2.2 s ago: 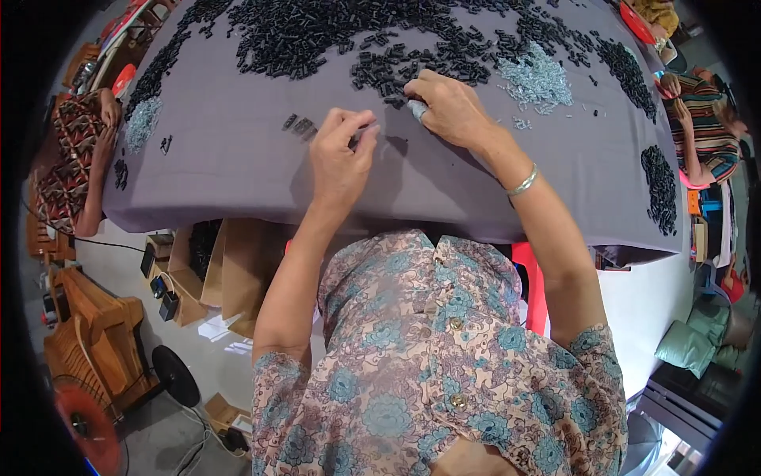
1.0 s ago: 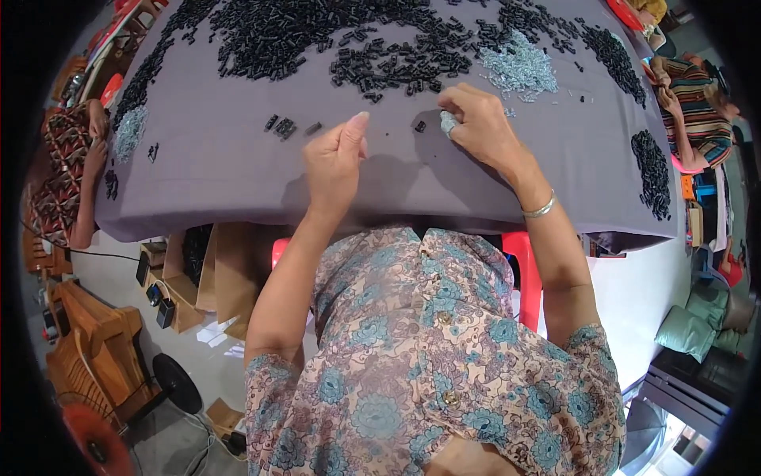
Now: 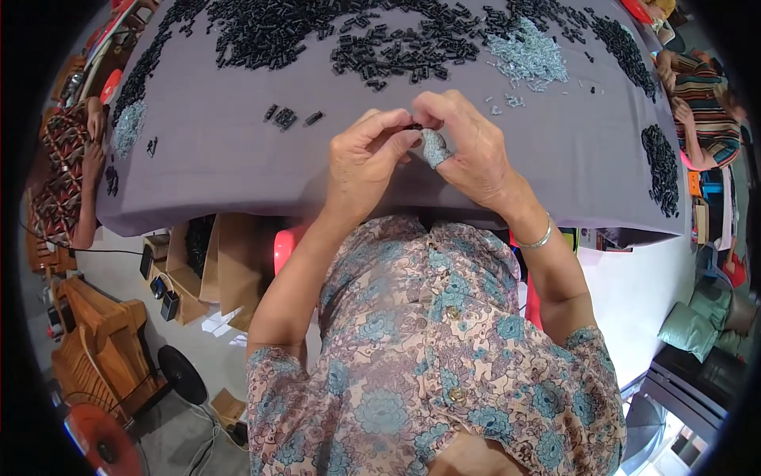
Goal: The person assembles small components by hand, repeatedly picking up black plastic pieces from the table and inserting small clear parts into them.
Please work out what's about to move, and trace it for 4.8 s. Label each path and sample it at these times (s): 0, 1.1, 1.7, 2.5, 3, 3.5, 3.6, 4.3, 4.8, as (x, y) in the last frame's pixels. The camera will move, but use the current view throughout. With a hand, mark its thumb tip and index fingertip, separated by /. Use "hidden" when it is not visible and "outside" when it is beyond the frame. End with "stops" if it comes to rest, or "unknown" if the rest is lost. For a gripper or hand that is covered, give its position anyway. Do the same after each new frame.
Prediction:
black plastic tube piece: (413, 126) (403, 129) (407, 130) (409, 130) (411, 130) (400, 124) (397, 123) (381, 114) (390, 114)
right hand: (430, 136)/(419, 104) (539, 96)/(538, 87) (509, 118)/(505, 107) (434, 127)/(427, 116) (427, 130)/(421, 120) (410, 150)/(396, 116) (403, 162)/(393, 118) (440, 119)/(424, 106) (415, 103)/(405, 100)

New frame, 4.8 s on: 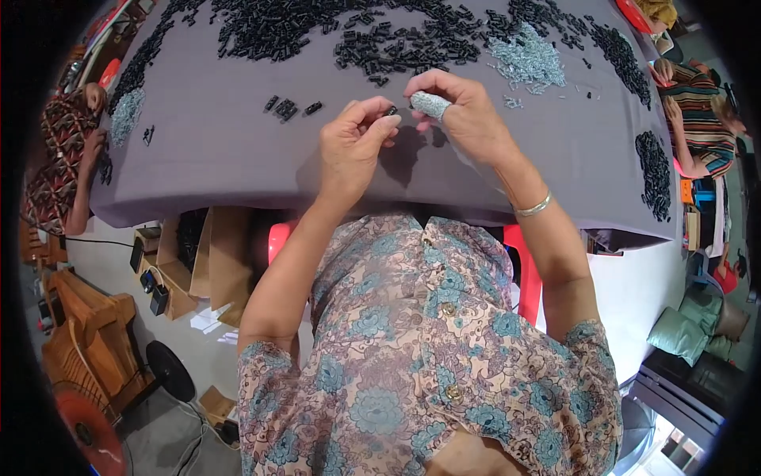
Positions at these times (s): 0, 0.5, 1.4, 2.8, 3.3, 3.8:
black plastic tube piece: (391, 111) (394, 113) hidden hidden hidden (289, 93)
left hand: (393, 117)/(392, 104) (398, 120)/(396, 108) (407, 131)/(409, 120) (429, 143)/(425, 121) (426, 135)/(419, 113) (295, 96)/(288, 89)
right hand: (417, 100)/(407, 97) (405, 100)/(400, 98) (408, 118)/(416, 115) (443, 109)/(412, 143) (429, 104)/(426, 139) (423, 92)/(433, 112)

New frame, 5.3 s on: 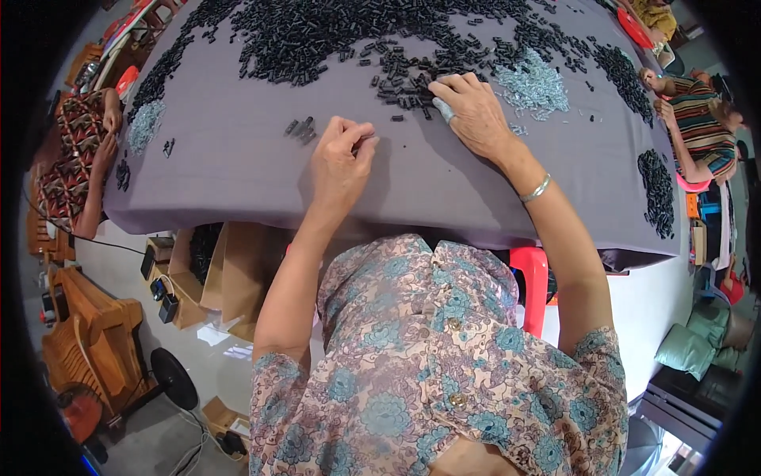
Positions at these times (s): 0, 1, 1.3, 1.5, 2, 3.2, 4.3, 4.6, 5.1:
black plastic tube piece: hidden hidden hidden hidden hidden hidden (430, 125) (420, 144) (420, 142)
left hand: (372, 139)/(370, 131) (377, 144)/(373, 136) (378, 145)/(374, 135) (376, 144)/(372, 136) (379, 143)/(377, 135) (414, 150)/(416, 139) (406, 139)/(406, 125) (417, 151)/(416, 137) (413, 148)/(416, 137)
right hand: (445, 105)/(434, 88) (444, 142)/(442, 128) (473, 121)/(470, 109) (459, 125)/(454, 115) (436, 134)/(427, 123) (519, 133)/(512, 122) (443, 135)/(442, 122) (432, 154)/(428, 139) (429, 150)/(423, 139)

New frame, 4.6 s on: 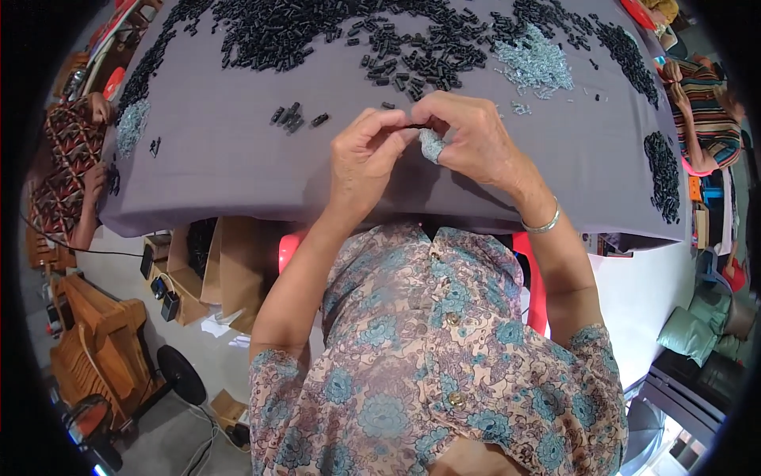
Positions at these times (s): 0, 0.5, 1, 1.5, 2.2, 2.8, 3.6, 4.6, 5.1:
small black plastic cap: (433, 123) (433, 123) (433, 123) (433, 123) (433, 123) (433, 123) (433, 123) (417, 113) (413, 117)
right hand: (427, 137)/(422, 121) (424, 133)/(416, 121) (434, 121)/(430, 115) (514, 103)/(507, 94) (513, 107)/(496, 94) (449, 117)/(448, 108) (457, 105)/(442, 89) (424, 108)/(418, 105) (422, 120)/(415, 113)

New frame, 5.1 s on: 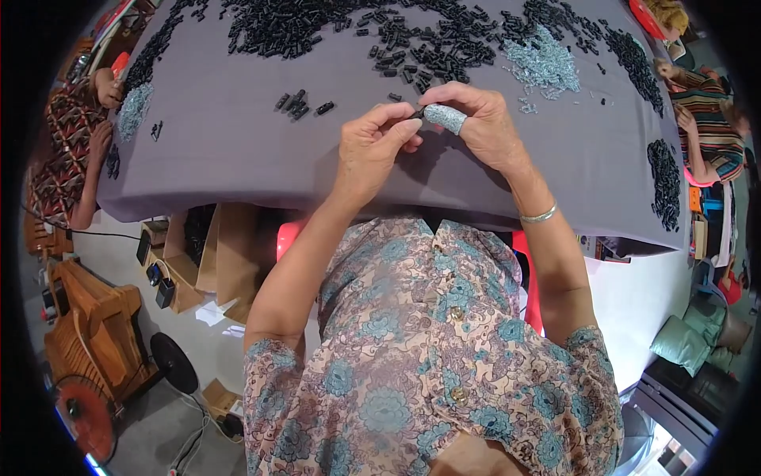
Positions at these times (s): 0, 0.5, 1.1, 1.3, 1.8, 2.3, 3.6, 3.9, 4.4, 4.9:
black plastic tube piece: (417, 114) (420, 116) (415, 113) (419, 108) (444, 129) hidden (423, 131) (372, 112) (308, 94) (310, 95)
left hand: (415, 123)/(416, 114) (415, 125)/(418, 114) (410, 116)/(417, 110) (413, 118)/(417, 108) (438, 139)/(442, 121) (432, 146)/(438, 135) (432, 139)/(425, 123) (439, 137)/(433, 120) (310, 100)/(307, 90) (354, 105)/(353, 90)
right hand: (430, 113)/(423, 105) (433, 116)/(427, 106) (431, 114)/(419, 100) (459, 85)/(434, 99) (454, 108)/(447, 148) (431, 135)/(406, 163) (432, 108)/(425, 139) (441, 105)/(434, 139) (466, 82)/(466, 88) (435, 97)/(433, 88)

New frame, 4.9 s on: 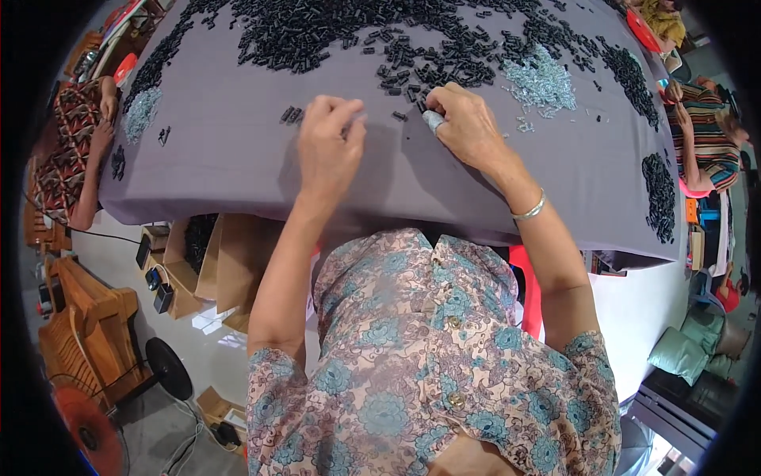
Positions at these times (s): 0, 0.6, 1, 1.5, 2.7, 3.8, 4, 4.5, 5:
black plastic tube piece: (422, 107) (414, 98) (417, 117) (414, 127) (422, 143) (409, 130) (410, 134) stops
left hand: (359, 121)/(359, 107) (379, 129)/(378, 114) (411, 134)/(409, 115) (415, 138)/(412, 116) (418, 156)/(419, 137) (408, 139)/(409, 129) (412, 142)/(412, 134) stops
right hand: (437, 116)/(435, 106) (428, 111)/(430, 104) (422, 126)/(428, 114) (423, 136)/(426, 124) (427, 144)/(427, 141) (518, 136)/(517, 128) (511, 142)/(509, 131) (510, 141)/(509, 133) (508, 131)/(506, 123)

